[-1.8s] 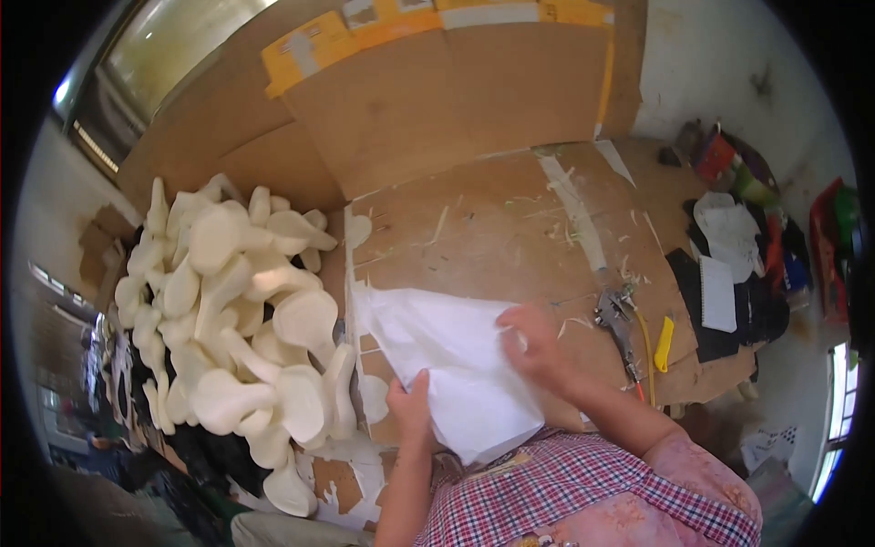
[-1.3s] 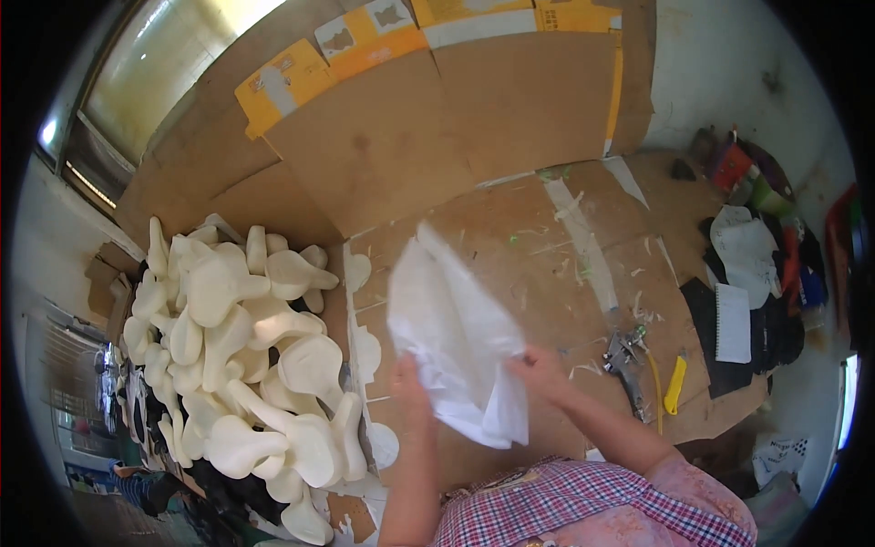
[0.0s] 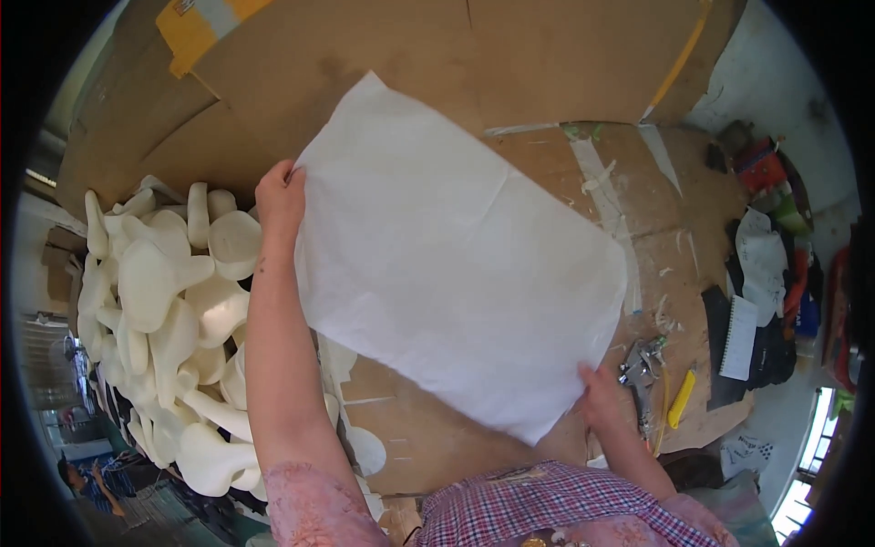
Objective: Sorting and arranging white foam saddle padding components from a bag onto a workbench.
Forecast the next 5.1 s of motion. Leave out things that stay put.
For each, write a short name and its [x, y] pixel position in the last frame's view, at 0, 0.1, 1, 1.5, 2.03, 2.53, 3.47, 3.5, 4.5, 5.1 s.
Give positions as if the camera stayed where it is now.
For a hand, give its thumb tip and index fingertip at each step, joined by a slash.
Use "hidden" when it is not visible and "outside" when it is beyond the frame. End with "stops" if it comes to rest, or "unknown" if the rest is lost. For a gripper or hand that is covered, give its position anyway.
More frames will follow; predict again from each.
white sheet: [451, 260] [458, 247] [468, 281] [452, 284] stops
left hand: [298, 170]/[294, 171] [294, 189]/[289, 191] [329, 322]/[308, 315] [382, 248]/[355, 228] [456, 277]/[434, 248] [387, 364]/[354, 348] [374, 460]/[354, 452] [365, 472]/[346, 465] outside outside
right hand: [581, 364]/[580, 353] [611, 325]/[606, 317] [606, 271]/[619, 261] [479, 225]/[484, 195] [458, 277]/[460, 247] [567, 304]/[579, 272] [593, 324]/[594, 300] [595, 322]/[597, 298] outside outside

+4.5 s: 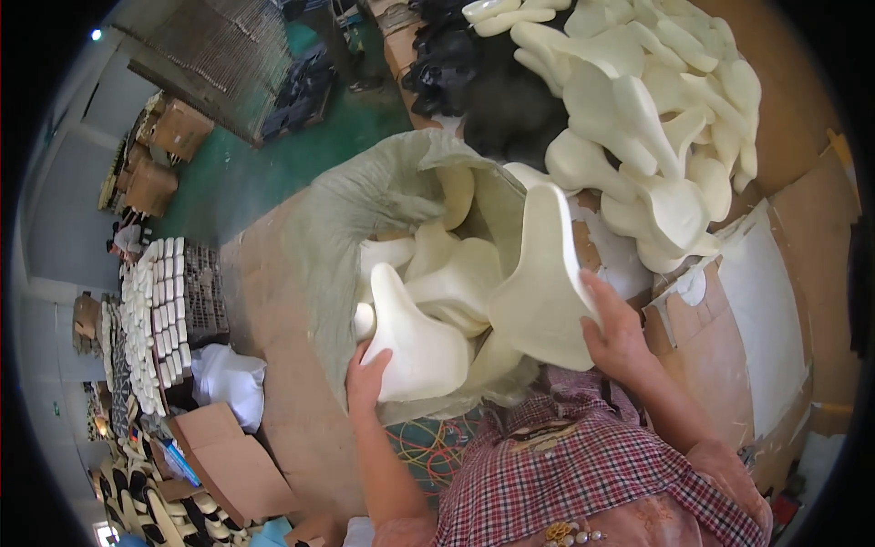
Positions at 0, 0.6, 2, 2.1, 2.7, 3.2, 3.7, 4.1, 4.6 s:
green woven sack: [417, 267] [417, 267] [458, 240] [466, 239] [412, 262] [416, 253] stops
white foam saddle pad: [414, 345] [650, 248] [807, 246] stops
white foam saddle pad: [544, 294] [689, 287] [797, 272] stops
stack of foam saddle pads: hidden hidden hidden hidden hidden [470, 263] [460, 278] [475, 285] [468, 262]
left hand: [390, 354]/[379, 342] [633, 268]/[635, 248] [458, 247]/[455, 243] [422, 257]/[423, 251] [395, 344]/[385, 340] [424, 324]/[389, 312] [435, 331]/[410, 311] [446, 326]/[440, 309] [449, 340]/[434, 315]
right hand: [589, 324]/[585, 277] [711, 312]/[696, 240] [671, 259]/[664, 248] [616, 270]/[604, 257] [451, 322]/[431, 304] [463, 233]/[467, 226] [436, 259]/[433, 250] [454, 261]/[454, 236] [443, 233]/[438, 219]

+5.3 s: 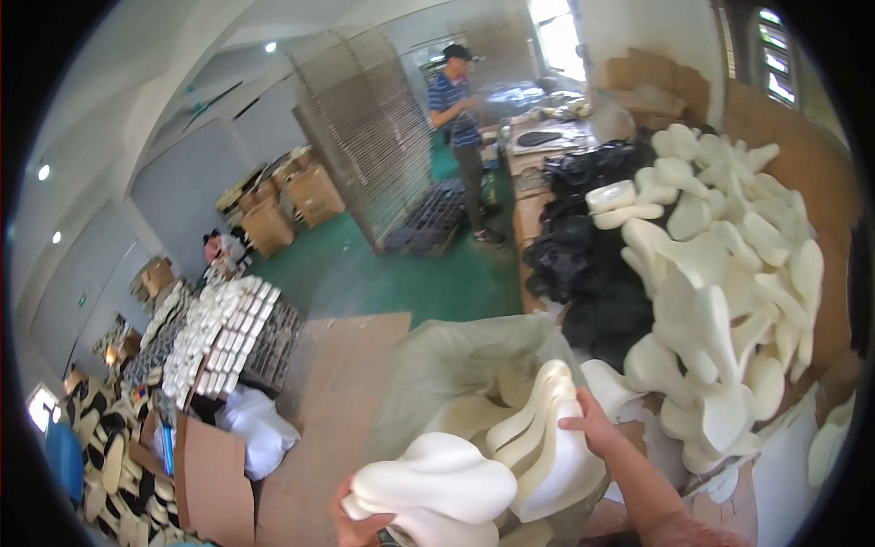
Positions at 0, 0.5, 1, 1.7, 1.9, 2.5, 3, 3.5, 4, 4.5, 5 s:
green woven sack: [479, 403] [479, 403] [479, 403] [479, 403] [479, 403] [479, 403] [468, 419] [476, 438] [490, 413] [487, 430] [496, 414]
stack of foam saddle pads: [435, 490] [735, 486] hidden hidden hidden hidden hidden hidden hidden hidden hidden
bunch of foam saddle pads: hidden hidden hidden hidden hidden hidden hidden [506, 489] [519, 472] [495, 494] [565, 442]
left hand: [392, 518]/[365, 469] [704, 470]/[702, 412] unknown

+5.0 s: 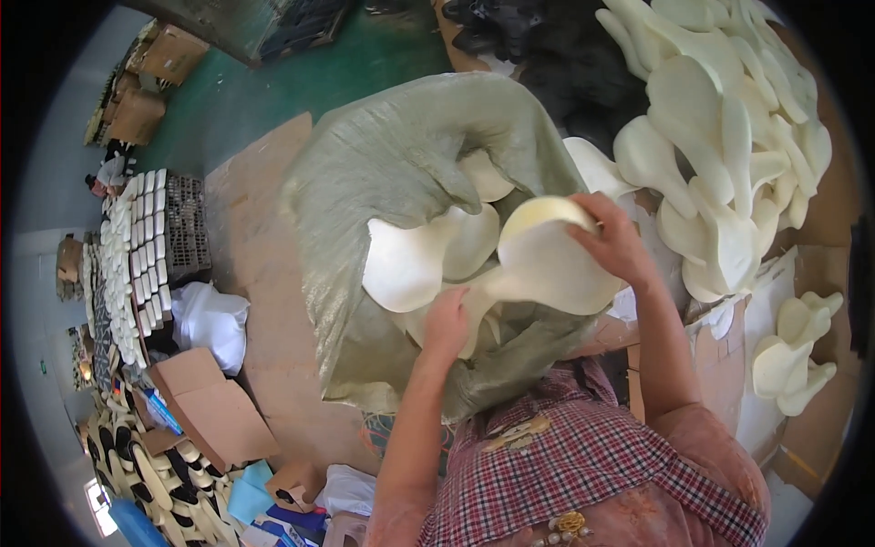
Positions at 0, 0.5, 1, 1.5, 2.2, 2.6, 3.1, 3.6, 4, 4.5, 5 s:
bunch of foam saddle pads: [554, 260] [564, 253] [533, 306] [458, 263] [449, 278] [582, 284] [767, 439] [770, 426] stops
bunch of foam saddle pads: [458, 321] [493, 334] [429, 274] [383, 309] [376, 416] [423, 338] [745, 394] stops
left hand: [461, 304]/[463, 286] [487, 333]/[480, 326] [459, 242]/[450, 231] [359, 326]/[347, 297] [343, 393]/[316, 376] [418, 325]/[425, 297] [743, 362]/[749, 345] [741, 378]/[761, 347] [605, 284]/[598, 268] [403, 236]/[411, 219] [379, 271]/[385, 240]
right hand: [571, 230]/[571, 203] [567, 251]/[562, 223] [550, 292]/[546, 277] [463, 243]/[455, 229] [454, 272]/[457, 250] [609, 297]/[611, 273] [766, 449]/[769, 443] [746, 430]/[753, 424] [747, 410]/[751, 404] [465, 310]/[462, 300] [375, 276]/[384, 260]

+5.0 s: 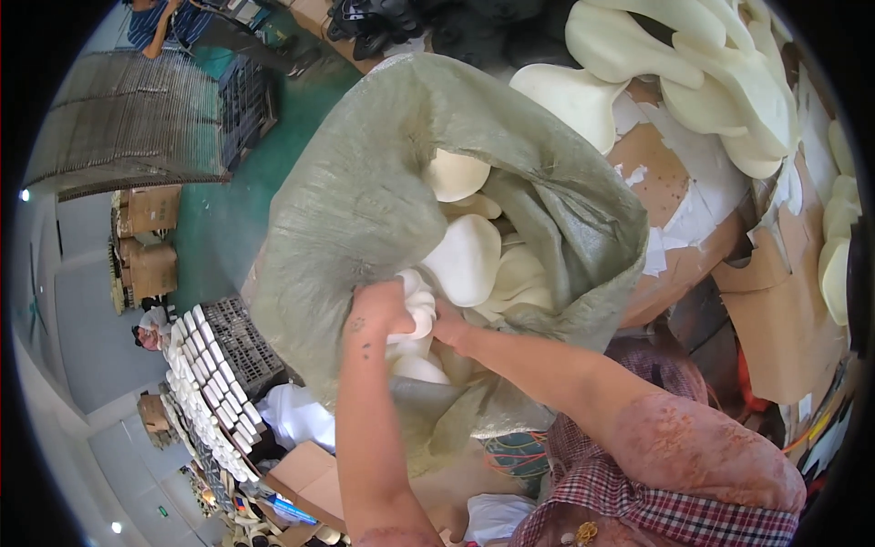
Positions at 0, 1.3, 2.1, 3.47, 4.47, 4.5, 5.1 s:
stack of foam saddle pads: hidden [497, 286] [535, 288] hidden hidden hidden hidden
stack of foam saddle pads: [414, 328] [409, 347] [410, 370] [819, 312] hidden hidden hidden
left hand: [402, 326]/[397, 289] [373, 319]/[374, 312] [350, 364]/[331, 346] [814, 295]/[806, 269] unknown
right hand: [408, 328]/[415, 303] [438, 259]/[435, 248] [512, 276]/[498, 235] [823, 377]/[836, 369] unknown

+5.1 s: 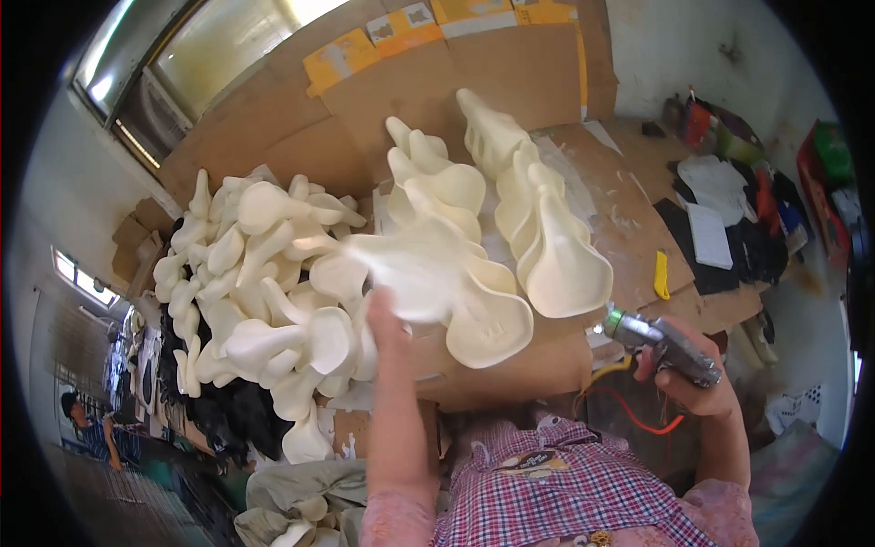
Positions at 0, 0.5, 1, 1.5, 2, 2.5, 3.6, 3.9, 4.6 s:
metal spray gun: [663, 345] [645, 389] [639, 413] [659, 381] [698, 359] [729, 366] [645, 299] [611, 286] [697, 317]
white foam saddle pad: [485, 321] [487, 312] [411, 297] hidden hidden hidden hidden hidden hidden
white foam saddle pad: [492, 278] [492, 278] [492, 278] [477, 281] [212, 141] hidden hidden hidden hidden
white foam saddle pad: [566, 268] [566, 268] [566, 268] [566, 268] [566, 268] [569, 276] [509, 258] [160, 171] hidden
left hand: [379, 288]/[383, 282] [473, 345]/[458, 330] [404, 329]/[392, 316] [466, 308]/[459, 299] [363, 221]/[354, 209] [537, 297]/[526, 283] [482, 286]/[459, 275] [200, 229]/[206, 232] [500, 273]/[493, 269]
right hand: [656, 384]/[654, 326] [641, 417]/[638, 372] [631, 439]/[632, 393] [653, 409]/[655, 366] [697, 386]/[695, 343] [727, 393]/[729, 350] [651, 311]/[644, 308] [618, 300]/[613, 301] [702, 335]/[694, 313]

